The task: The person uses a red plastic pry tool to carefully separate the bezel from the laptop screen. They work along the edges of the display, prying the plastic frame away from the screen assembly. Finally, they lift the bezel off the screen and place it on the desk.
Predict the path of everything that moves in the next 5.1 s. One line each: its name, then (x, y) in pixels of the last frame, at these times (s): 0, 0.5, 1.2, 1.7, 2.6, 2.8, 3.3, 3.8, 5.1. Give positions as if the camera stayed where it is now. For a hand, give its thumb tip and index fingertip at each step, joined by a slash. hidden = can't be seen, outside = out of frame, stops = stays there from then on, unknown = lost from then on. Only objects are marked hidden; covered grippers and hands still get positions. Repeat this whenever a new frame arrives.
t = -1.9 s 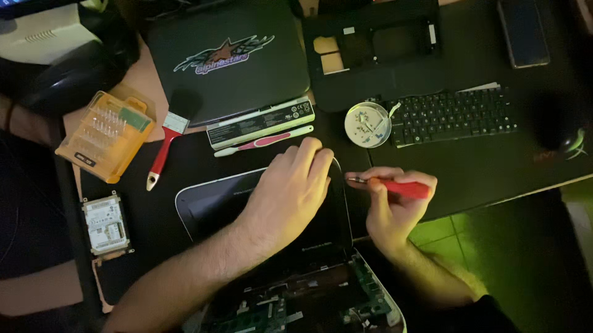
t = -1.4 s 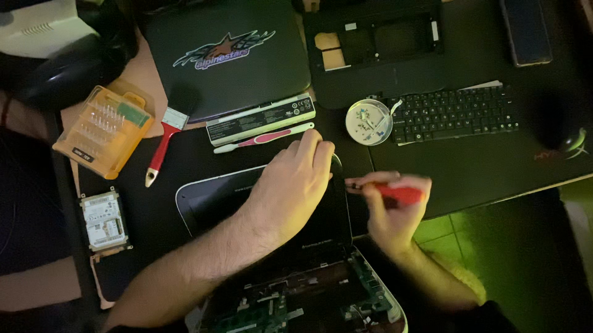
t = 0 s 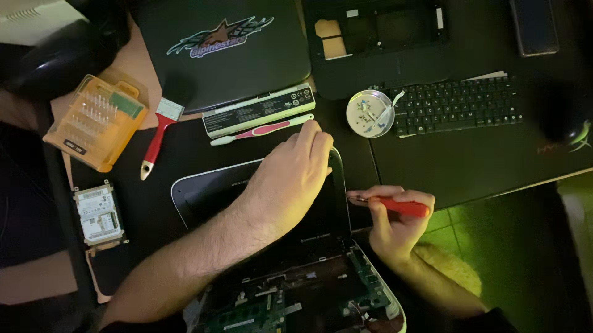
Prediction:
red-handled screwdriver pry tool: (395, 205) (380, 218) (376, 214) (388, 214) (351, 85) (294, 111) (280, 127) (278, 131) (292, 133)
white partly disassembled laptop: (283, 257) (283, 255) (281, 255) (281, 256) (269, 266) (268, 267) (271, 264) stops
left hand: (328, 169)/(321, 150) (326, 167)/(323, 149) (321, 167)/(320, 148) (320, 171)/(323, 150) (334, 162)/(330, 154) (331, 159)/(332, 148) (341, 167)/(339, 160) (346, 168)/(343, 155) (351, 171)/(347, 156)
right hand: (368, 201)/(394, 199) (343, 209)/(375, 210) (341, 207)/(369, 206) (358, 206)/(379, 201) (328, 98)/(340, 71) (279, 137)/(279, 115) (269, 155)/(268, 145) (269, 161)/(261, 153) (279, 159)/(274, 157)

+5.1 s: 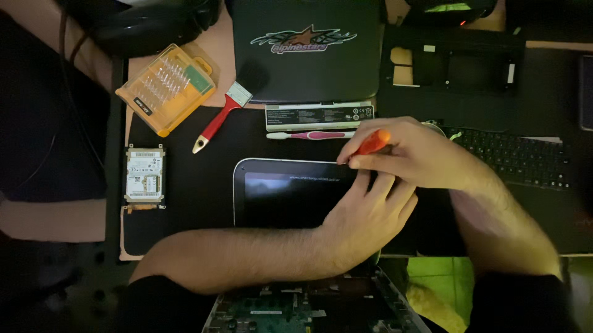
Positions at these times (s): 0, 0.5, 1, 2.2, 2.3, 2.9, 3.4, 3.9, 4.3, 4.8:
red-handled screwdriver pry tool: (369, 145) (362, 132) (313, 133) (303, 135) (300, 134) (300, 153) (299, 142) (275, 133) (272, 125) (271, 147)
left hand: (407, 195)/(407, 180) (404, 189)/(395, 182) (391, 193)/(397, 178) (383, 192)/(395, 173) (384, 199)/(395, 175) (376, 195)/(388, 178) (385, 194)/(396, 174) (389, 196)/(393, 175) (389, 196)/(390, 175) (388, 195)/(393, 182)
right hand: (350, 167)/(343, 163) (341, 153)/(332, 151) (301, 156)/(289, 154) (289, 155)/(279, 156) (286, 156)/(276, 157) (287, 170)/(280, 171) (287, 163)/(283, 165) (266, 158)/(257, 162) (260, 151)/(252, 153) (259, 168)/(250, 169)

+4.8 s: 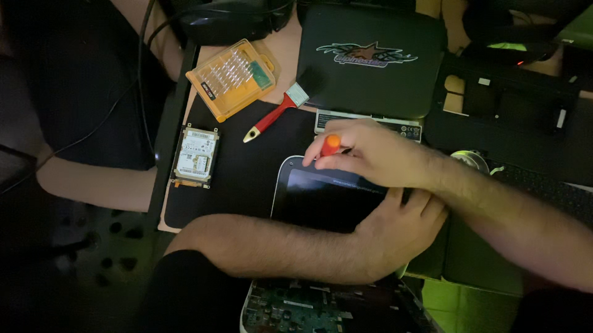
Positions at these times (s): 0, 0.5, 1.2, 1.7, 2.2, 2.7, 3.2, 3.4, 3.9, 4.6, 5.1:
red-handled screwdriver pry tool: (329, 147) (336, 135) (324, 130) (330, 127) (317, 156) (321, 137) (372, 119) (376, 115) (374, 132) (375, 135) (372, 141)
left hand: (428, 213)/(434, 201) (387, 204)/(393, 180) (393, 189)/(390, 183) (392, 191)/(391, 185) (399, 200)/(387, 194) (390, 208)/(392, 186) (357, 207)/(352, 171) (352, 206)/(346, 169) (338, 189)/(312, 164) (311, 173)/(292, 162) (272, 178)/(275, 182)
right hand: (316, 164)/(305, 164) (320, 159)/(313, 160) (306, 152)/(298, 152) (309, 150)/(303, 148) (304, 171)/(304, 168) (301, 157)/(298, 157) (347, 134)/(336, 131) (353, 129)/(342, 126) (353, 152)/(338, 146) (358, 153)/(345, 153) (355, 160)/(342, 155)

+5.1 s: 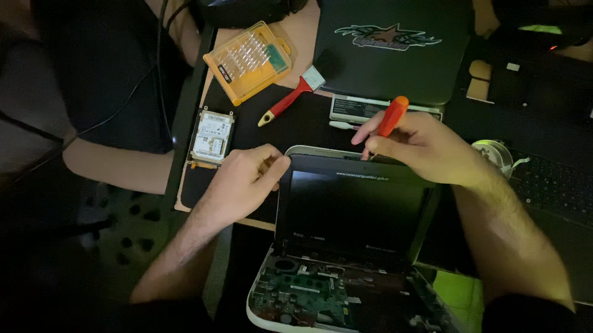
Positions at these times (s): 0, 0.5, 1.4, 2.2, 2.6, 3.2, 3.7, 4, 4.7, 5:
red-handled screwdriver pry tool: (386, 124) (386, 119) (452, 104) (460, 235) (485, 235) (463, 209) (471, 223) (455, 213) (474, 211) (466, 206)
white partly disassembled laptop: (345, 255) (344, 254) (351, 248) (357, 260) (361, 247) (362, 232) (357, 236) (358, 233) (366, 232) (363, 234)
black screen bezel: (354, 207) (355, 207) (356, 201) (363, 205) (372, 190) (371, 167) (368, 173) (367, 174) (368, 174) (370, 179)
left hand: (284, 161)/(287, 165) (280, 184)/(282, 187) (308, 212)/(297, 196) (308, 238)/(303, 185) (308, 229)/(298, 163) (322, 231)/(306, 139) (307, 204)/(296, 152) (301, 200)/(294, 163) (310, 202)/(298, 163) (310, 204)/(300, 165)
right hand: (368, 143)/(354, 138) (369, 140)/(355, 136) (419, 107)/(401, 118) (440, 228)/(440, 201) (459, 219)/(481, 195) (444, 204)/(460, 175) (449, 214)/(457, 190) (435, 212)/(443, 204) (434, 202)/(461, 178) (432, 216)/(452, 209)

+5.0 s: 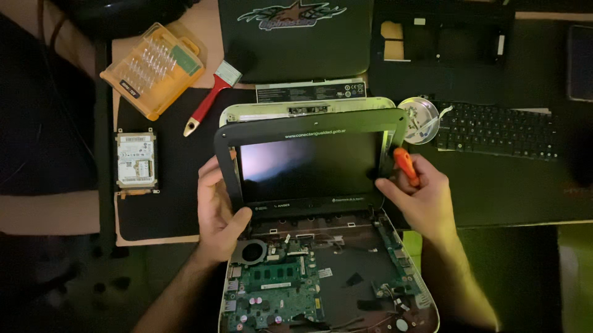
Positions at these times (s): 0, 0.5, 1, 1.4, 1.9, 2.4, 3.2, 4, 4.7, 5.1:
red-handled screwdriver pry tool: (406, 167) (407, 178) (401, 188) (412, 176) (408, 171) (439, 182) (290, 155) (284, 156) (316, 155) (345, 163)
white partly disassembled laptop: (315, 220) (319, 222) (319, 222) (322, 209) (324, 197) stops
black screen bezel: (310, 165) (316, 168) (316, 166) (321, 149) (326, 143) (323, 138) (325, 140) (325, 140) (324, 139) (328, 145)
left hand: (252, 207)/(232, 169) (257, 214)/(236, 175) (255, 210)/(235, 172) (258, 206)/(234, 157) (258, 186)/(230, 156) (261, 194)/(253, 178) (262, 192)/(252, 183) stops
right hand: (379, 184)/(395, 173) (372, 186)/(397, 193) (380, 187)/(401, 209) (392, 171)/(404, 191) (394, 165)/(402, 177) (416, 186)/(409, 184) (279, 168)/(297, 138) (285, 166)/(269, 140) (317, 160)/(305, 135) (344, 164)/(333, 149)

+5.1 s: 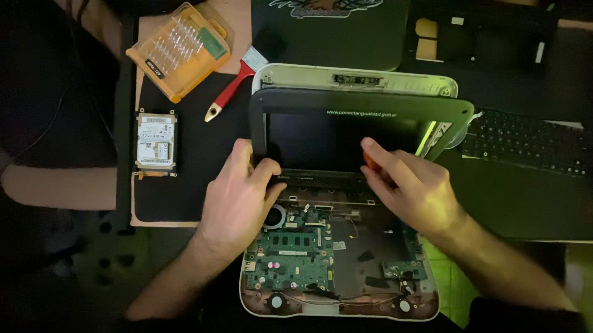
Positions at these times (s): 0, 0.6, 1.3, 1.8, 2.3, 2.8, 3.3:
red-handled screwdriver pry tool: (372, 162) (432, 163) hidden hidden hidden hidden hidden
black screen bezel: (355, 142) (354, 162) (371, 139) outside (506, 29) (476, 41) (475, 49)
left hand: (280, 183)/(272, 176) (274, 174)/(269, 137) (264, 175)/(216, 122) (267, 165)/(265, 134) (258, 157)/(264, 136) stops
right hand: (369, 164)/(362, 147) (425, 184)/(440, 162) (434, 190)/(446, 180) outside (585, 67)/(589, 54) (535, 81)/(564, 60) (478, 115)/(480, 87)

